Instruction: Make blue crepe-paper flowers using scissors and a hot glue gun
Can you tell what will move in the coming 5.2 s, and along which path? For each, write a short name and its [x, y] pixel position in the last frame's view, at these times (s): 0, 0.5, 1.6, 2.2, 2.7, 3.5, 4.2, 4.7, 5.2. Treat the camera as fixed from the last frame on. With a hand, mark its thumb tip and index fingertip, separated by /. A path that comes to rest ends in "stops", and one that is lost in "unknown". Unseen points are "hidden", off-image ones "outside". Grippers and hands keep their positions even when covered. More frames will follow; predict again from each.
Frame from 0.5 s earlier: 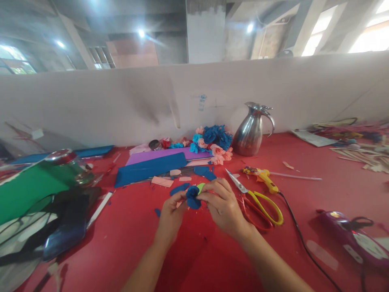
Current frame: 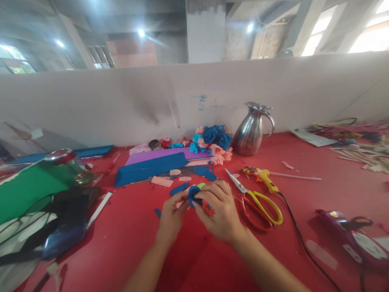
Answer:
left hand: [192, 199]/[196, 195] [192, 199]/[195, 195] [190, 199]/[192, 193] [195, 200]/[196, 199] [194, 202]/[197, 201] [196, 200]/[196, 200] [194, 200]/[194, 200] [194, 200]/[195, 200] [182, 190]/[186, 188]
right hand: [198, 203]/[195, 200] [201, 204]/[189, 203] [202, 192]/[202, 204] [200, 196]/[202, 203] [202, 195]/[202, 203] [196, 202]/[198, 197] [194, 199]/[197, 199] [193, 200]/[193, 204] [194, 197]/[191, 198]

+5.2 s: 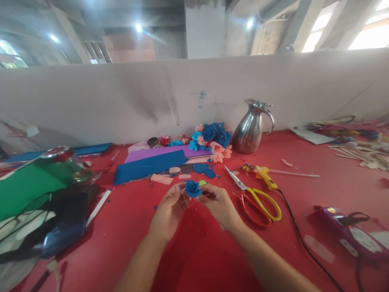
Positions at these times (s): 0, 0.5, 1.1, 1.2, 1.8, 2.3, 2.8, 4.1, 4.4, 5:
blue crepe-paper flower: [193, 189] [189, 195] [191, 190] [192, 189] [190, 189] [189, 190] [189, 188] [189, 192] [191, 195] [167, 176]
left hand: [182, 188]/[185, 185] [179, 187]/[185, 190] [177, 186]/[187, 197] [174, 185]/[184, 199] [195, 198]/[192, 192] [195, 199]/[193, 196] [194, 199]/[195, 200] [190, 194]/[194, 193] [191, 198]/[194, 194] [169, 184]/[173, 188]
right hand: [194, 194]/[191, 195] [191, 200]/[188, 199] [193, 196]/[193, 199] [193, 196]/[192, 197] [193, 196]/[189, 197] [191, 197]/[190, 199] [193, 199]/[195, 199] [199, 190]/[198, 193] [198, 193]/[196, 194] [223, 177]/[221, 176]

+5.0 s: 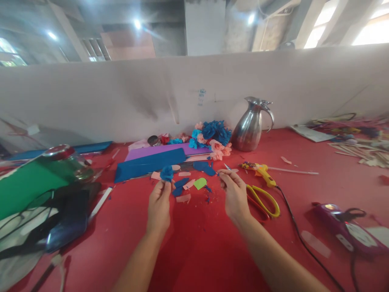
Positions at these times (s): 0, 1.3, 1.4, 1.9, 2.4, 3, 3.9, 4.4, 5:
blue crepe-paper flower: [167, 174] [176, 180] [176, 180] [179, 181] [162, 191] [165, 189] [168, 190] [158, 184] [174, 185]
blue crepe-paper petal: [210, 171] [209, 171] [214, 171] [212, 176] [192, 183] [191, 192] [194, 190] [187, 183] [198, 201]
yellow hot glue gun: [261, 170] [261, 170] [261, 170] [261, 170] [261, 170] [261, 170] [261, 170] [261, 170] [260, 157]
left hand: [169, 181]/[173, 185] [182, 185]/[181, 180] [184, 185]/[183, 181] [187, 185]/[186, 182] [190, 189]/[189, 185] [193, 194]/[191, 193] [192, 190]/[190, 193] [187, 190]/[182, 186] [197, 198]/[196, 199]
right hand: [222, 174]/[220, 173] [214, 182]/[211, 177] [215, 182]/[212, 182] [218, 179]/[215, 178] [199, 188]/[202, 192] [210, 181]/[211, 183] [196, 194]/[196, 195] [221, 172]/[217, 173] [253, 164]/[251, 165]

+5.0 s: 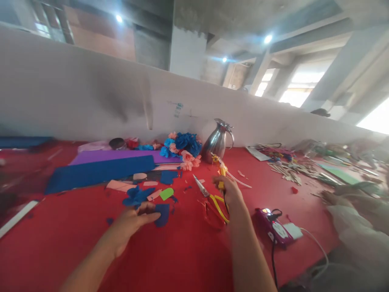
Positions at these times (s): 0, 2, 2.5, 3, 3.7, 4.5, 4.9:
blue crepe-paper flower: [136, 196] hidden hidden [143, 200] [119, 200] [142, 190] [145, 189]
blue crepe-paper petal: [161, 214] hidden hidden [156, 218] [155, 198] [179, 184] [182, 183]
yellow hot glue gun: [222, 170] [183, 195] [180, 194] [218, 179] [221, 185] stops
right hand: [217, 177]/[215, 178] [182, 205]/[183, 200] [179, 204]/[183, 199] [212, 181]/[215, 187] [153, 205]/[154, 207] [178, 188]/[180, 193] [180, 187]/[182, 187]

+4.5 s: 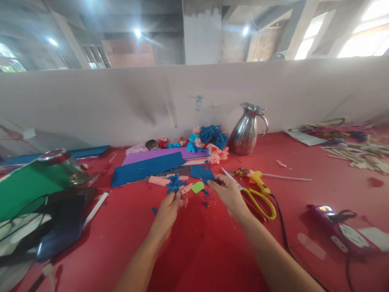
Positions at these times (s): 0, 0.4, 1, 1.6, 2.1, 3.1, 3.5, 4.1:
blue crepe-paper flower: [175, 183] [178, 182] [183, 181] [189, 182] [194, 187] stops
blue crepe-paper petal: [208, 177] [211, 175] [201, 183] [196, 193] [194, 196] [195, 195] [196, 191] [197, 189]
right hand: [208, 181]/[210, 185] [210, 180]/[212, 180] [202, 187]/[203, 187] [198, 194]/[196, 195] [196, 196]/[196, 197] [198, 193]/[196, 193] [194, 199]/[194, 193] [192, 193]/[194, 191]

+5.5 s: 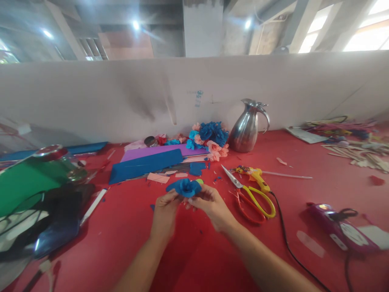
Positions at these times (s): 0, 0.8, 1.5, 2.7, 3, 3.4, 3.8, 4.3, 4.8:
blue crepe-paper flower: [188, 188] [191, 182] [197, 185] [191, 191] [187, 187] [188, 181] [188, 182] [179, 180] [185, 178]
left hand: [185, 194]/[188, 196] [190, 194]/[191, 192] [195, 197]/[197, 191] [190, 198]/[193, 193] [188, 194]/[190, 190] [189, 192]/[189, 192] [191, 192]/[192, 195] [187, 190]/[189, 196] [190, 192]/[190, 192]
right hand: [188, 200]/[189, 198] [189, 192]/[191, 193] [190, 191]/[190, 192] [190, 197]/[190, 200] [200, 188]/[195, 190] [197, 184]/[197, 192] [188, 195]/[188, 196] [191, 192]/[190, 193] [192, 192]/[191, 193]

